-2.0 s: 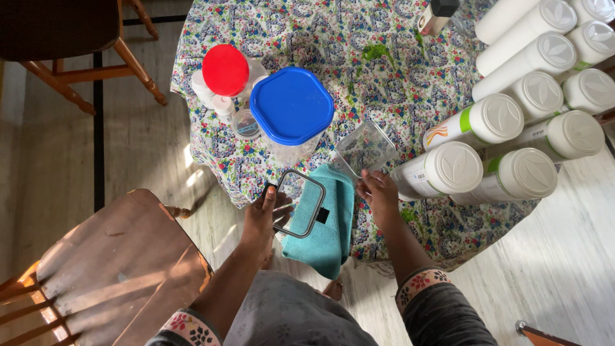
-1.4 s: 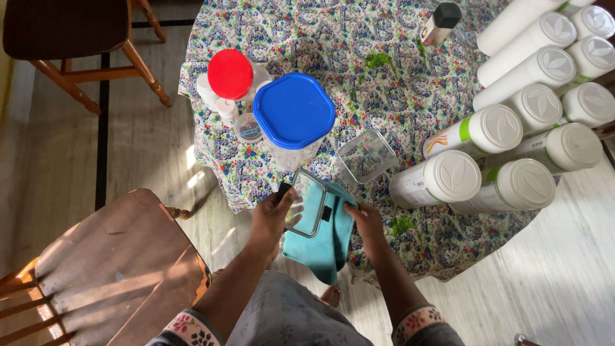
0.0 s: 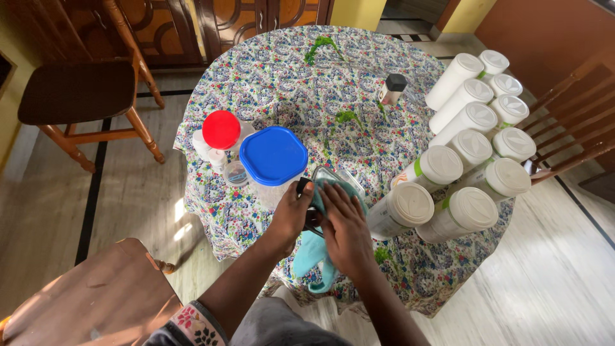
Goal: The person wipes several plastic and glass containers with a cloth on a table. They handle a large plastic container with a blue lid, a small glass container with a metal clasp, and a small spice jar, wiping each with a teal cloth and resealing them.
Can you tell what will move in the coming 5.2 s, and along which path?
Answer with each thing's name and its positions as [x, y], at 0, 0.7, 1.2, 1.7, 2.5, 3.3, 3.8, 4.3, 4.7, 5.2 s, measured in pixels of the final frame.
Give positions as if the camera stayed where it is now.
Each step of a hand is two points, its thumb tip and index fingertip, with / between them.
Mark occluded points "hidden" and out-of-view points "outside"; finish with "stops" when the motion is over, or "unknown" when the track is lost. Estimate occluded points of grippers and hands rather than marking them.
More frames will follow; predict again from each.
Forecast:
clear lid with dark rim and black clasps: [322, 195] [328, 200] [337, 184] [334, 172] [344, 185] [346, 186] [335, 184] [333, 181] [339, 173] [333, 161]
teal cloth: [319, 235] [331, 245] [337, 236] [320, 250] [348, 234] [336, 237] [352, 234] [347, 239] [345, 233] [356, 231]
left hand: [309, 186]/[314, 188] [330, 185]/[331, 186] [328, 182]/[330, 181] [308, 162]/[316, 164] [330, 178]/[334, 177] [341, 211]/[348, 184] [319, 188]/[321, 161] [312, 183]/[317, 158] [313, 178]/[320, 152] [299, 153]/[326, 152]
right hand: [325, 217]/[323, 189] [352, 201]/[346, 170] [352, 189]/[350, 168] [339, 211]/[330, 198] [358, 185]/[364, 171] [342, 201]/[333, 185] [385, 183]/[389, 171] [365, 203]/[374, 187] [375, 192]/[389, 178] [369, 203]/[381, 199]

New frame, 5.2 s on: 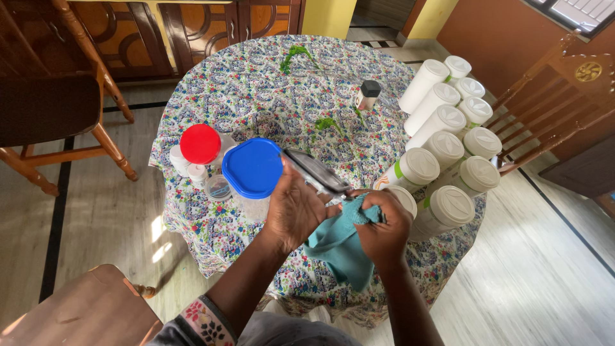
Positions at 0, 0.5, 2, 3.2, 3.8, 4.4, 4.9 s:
clear lid with dark rim and black clasps: [315, 171] [303, 183] [306, 192] [309, 193] [317, 200] [317, 211] [315, 216]
teal cloth: [344, 238] [337, 253] [311, 233] [337, 252] [321, 247] [343, 244] [351, 248]
left hand: [281, 165]/[307, 162] [265, 174]/[303, 158] [284, 162]/[324, 174] [279, 159]/[324, 170] [298, 166]/[331, 180] [313, 178]/[334, 185] [321, 192]/[327, 176]
right hand: [353, 209]/[364, 204] [344, 216]/[351, 214] [307, 206]/[302, 178] [333, 223]/[313, 212] [326, 216]/[313, 198] [340, 183]/[345, 167] [346, 188]/[340, 174]

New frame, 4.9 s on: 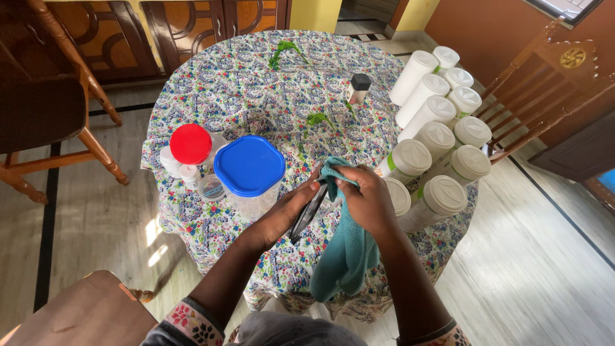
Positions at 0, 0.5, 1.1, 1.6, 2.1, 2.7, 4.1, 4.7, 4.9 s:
clear lid with dark rim and black clasps: [309, 210] [311, 212] [308, 208] [290, 178] [284, 172] [276, 170] [281, 207] [285, 231] [275, 240]
teal cloth: [346, 240] [347, 236] [339, 236] [331, 239] [317, 246] [315, 251] [324, 275] [323, 272] [321, 270]
left hand: [315, 185]/[320, 169] [313, 185]/[320, 172] [306, 177]/[324, 181] [259, 154]/[292, 150] [251, 151]/[284, 144] [237, 151]/[277, 141] [280, 199]/[276, 184] [305, 240]/[276, 216] [299, 257]/[268, 221]
right hand: [340, 181]/[333, 167] [347, 185]/[335, 168] [342, 188]/[333, 169] [342, 196]/[339, 180] [316, 218]/[306, 198] [315, 210]/[314, 194] [311, 258]/[307, 241] [312, 241]/[318, 233] [309, 261]/[318, 238]

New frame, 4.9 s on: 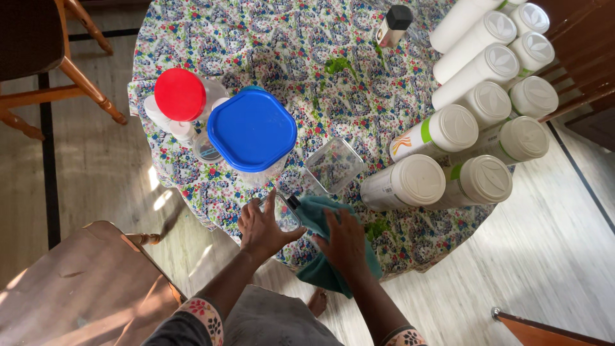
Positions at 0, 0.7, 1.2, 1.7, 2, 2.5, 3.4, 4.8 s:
clear square container: [334, 165] [334, 165] [334, 165] [340, 171] [353, 192] [368, 221] [349, 249] [345, 226]
teal cloth: [329, 248] [353, 246] [352, 248] [354, 244] [350, 243] [341, 259] [336, 268] [345, 269]
left hand: [305, 233]/[272, 188] [304, 242]/[283, 193] [319, 212]/[315, 184] [321, 187]/[333, 187] [338, 196]/[341, 196] [364, 198]/[352, 211] [352, 187]/[327, 207] [322, 152]/[318, 185]
right hand: [316, 237]/[328, 212] [386, 236]/[386, 235] [392, 238]/[386, 227] [388, 233]/[390, 226] [386, 225]/[387, 216] [374, 216]/[382, 198] [375, 187]/[379, 173] [339, 197]/[351, 161]

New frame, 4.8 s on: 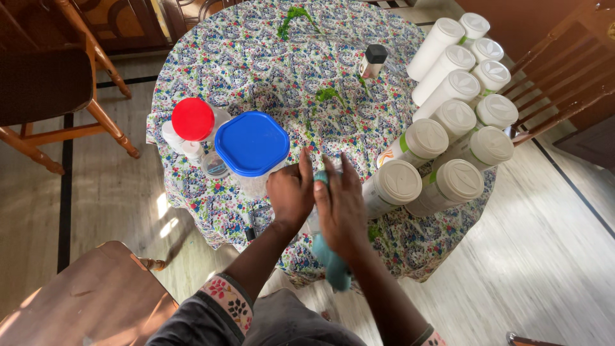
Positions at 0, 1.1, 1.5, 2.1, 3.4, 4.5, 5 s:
clear square container: [321, 197] [325, 192] [313, 185] [329, 197] [325, 189] [315, 191] [317, 191]
teal cloth: [330, 245] [333, 220] [336, 199] [342, 234] [345, 226] [307, 224] [312, 229]
left hand: [306, 151]/[306, 183] [289, 167]/[298, 171] [274, 173]/[282, 179] [310, 161]/[313, 173] [311, 191]/[314, 180] [287, 179]/[301, 153] [301, 173]/[311, 156]
right hand: [321, 185]/[329, 158] [377, 177]/[378, 157] [338, 187]/[335, 161] [368, 162]/[357, 146] [381, 168]/[366, 185] [303, 251]/[297, 200] [316, 229]/[305, 197]

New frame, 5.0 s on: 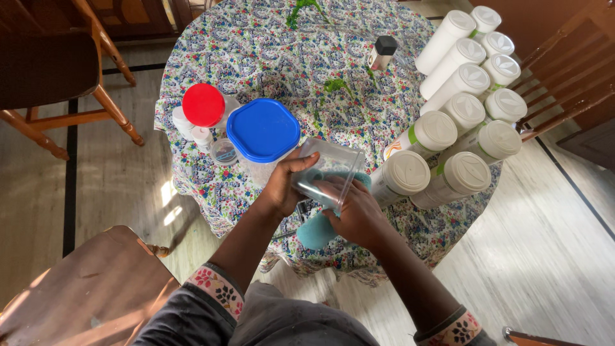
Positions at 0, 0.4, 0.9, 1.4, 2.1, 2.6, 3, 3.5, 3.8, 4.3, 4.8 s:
clear square container: [328, 174] [345, 163] [335, 163] [334, 154] [336, 161] [343, 160] [334, 167] [315, 178] [319, 190] [315, 187] [287, 195]
teal cloth: [322, 211] [321, 214] [312, 211] [325, 210] [323, 206] [322, 208] [312, 224] [344, 218] [311, 242] stops
left hand: [313, 155]/[322, 140] [331, 170]/[320, 137] [316, 157]/[323, 140] [328, 158]/[322, 142] [312, 140]/[326, 152] [331, 177]/[323, 136] [317, 179]/[322, 160] [292, 152]/[318, 171] [305, 162]/[325, 174] [295, 163]/[309, 170] [265, 184]/[277, 189]
right hand: [325, 213]/[316, 180] [334, 203]/[340, 160] [322, 211]/[315, 178] [330, 193]/[337, 170] [326, 210]/[325, 177] [335, 194]/[342, 172] [316, 216]/[316, 177] [329, 208]/[322, 196] [298, 246]/[301, 174] [312, 225]/[308, 207] [307, 238]/[318, 196]

